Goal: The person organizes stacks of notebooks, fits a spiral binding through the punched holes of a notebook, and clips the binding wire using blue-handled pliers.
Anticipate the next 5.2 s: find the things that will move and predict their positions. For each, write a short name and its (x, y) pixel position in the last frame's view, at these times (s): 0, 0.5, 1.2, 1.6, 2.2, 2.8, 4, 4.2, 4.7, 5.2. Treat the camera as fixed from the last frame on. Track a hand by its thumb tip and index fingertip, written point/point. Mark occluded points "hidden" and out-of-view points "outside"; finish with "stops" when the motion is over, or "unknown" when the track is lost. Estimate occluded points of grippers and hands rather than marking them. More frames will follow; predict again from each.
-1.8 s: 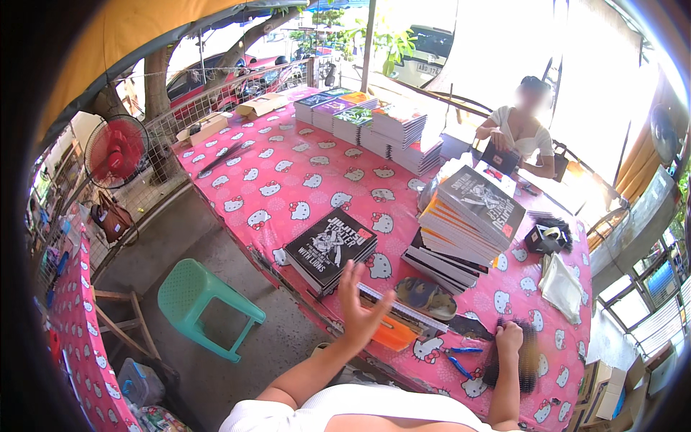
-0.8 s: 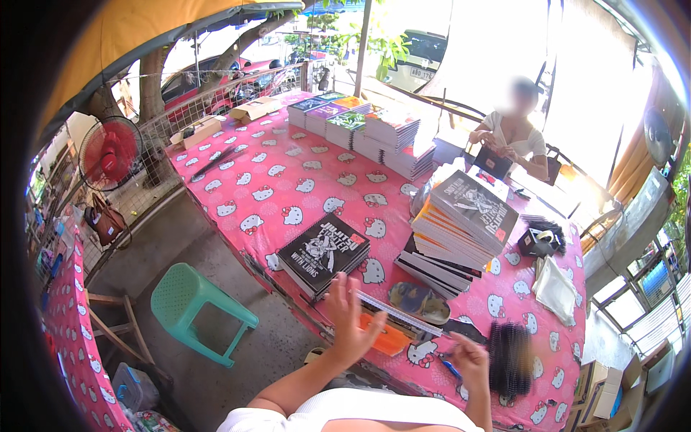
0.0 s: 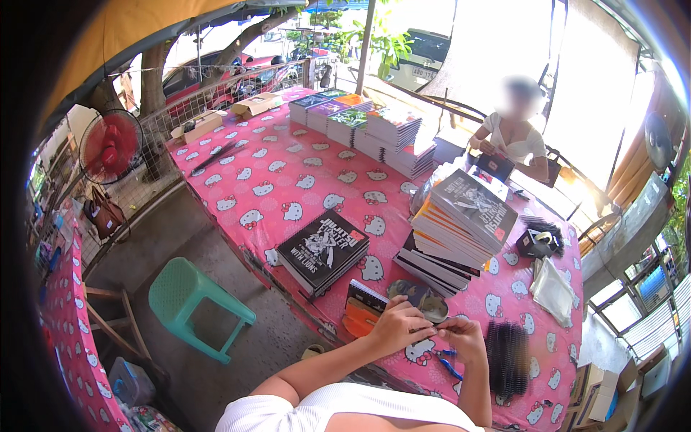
black Jiujitsu notebook: (380, 305) (379, 305) (373, 304) (364, 302) (377, 304) (400, 320) (406, 322) (400, 316) (389, 308) (397, 290)
camouflage slipper: (418, 299) (418, 299) hidden hidden hidden (418, 298) (411, 298) (403, 291) (391, 278) (419, 306)
black spiral coil: (436, 327) (438, 326) hidden hidden hidden (426, 326) (410, 319) (405, 311) (394, 303) (397, 287)
left hand: (432, 333)/(427, 325) (435, 329)/(429, 322) (419, 323)/(423, 313) (418, 314)/(413, 315) (417, 319)/(416, 319) (410, 327)/(415, 312) (387, 311)/(380, 293) (377, 308)/(369, 286) (355, 293)/(355, 274) (384, 305)/(363, 297)
right hand: (439, 332)/(439, 326) (442, 331)/(441, 326) (437, 324)/(449, 304) (433, 315)/(437, 309) (414, 321)/(414, 310) (438, 314)/(441, 304) (417, 308)/(416, 288) (417, 300)/(413, 277) (409, 288)/(408, 270) (442, 369)/(453, 348)

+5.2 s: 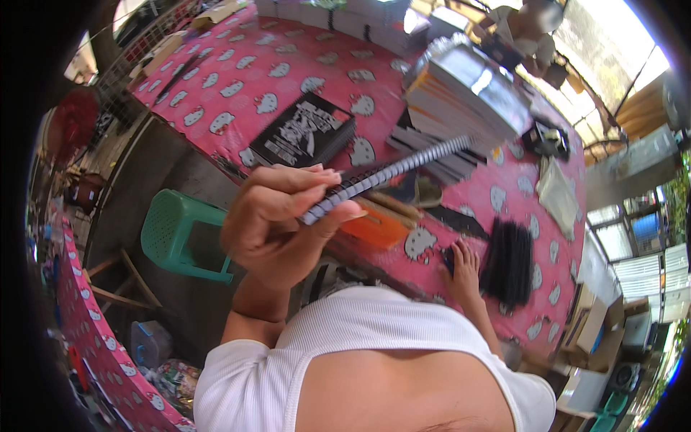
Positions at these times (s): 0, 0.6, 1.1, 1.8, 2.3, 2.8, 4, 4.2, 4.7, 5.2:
black Jiujitsu notebook: (387, 180) (367, 191) (372, 189) (304, 139) (296, 136) stops
black Jiujitsu notebook: (483, 86) (483, 86) (483, 86) (483, 86) (484, 78) (412, 184) (374, 198) (365, 196) stops
blue-handled pliers: (449, 259) (412, 251) (439, 266) stops
black spiral coil: (387, 175) (402, 215) (414, 209) (332, 154) (322, 152) stops
black spiral coil: hidden hidden hidden hidden hidden hidden (492, 220) (485, 225) (430, 218) (433, 225)
left hand: (370, 202)/(339, 194) (385, 232)/(390, 222) (399, 231)/(402, 224) (238, 134)/(259, 136) (236, 116)/(236, 113) (378, 161)/(377, 148) (412, 232)/(427, 196) (421, 236)/(423, 218) (424, 228)/(420, 222) (428, 230)/(424, 220)
right hand: (443, 267)/(454, 244) (402, 258)/(413, 239) (433, 257)/(444, 236) (342, 123)/(345, 114) (455, 89)/(461, 75) (449, 218)/(461, 197) (489, 227)/(498, 226) (490, 223)/(495, 219) (429, 227)/(433, 220) (432, 230)/(432, 225)

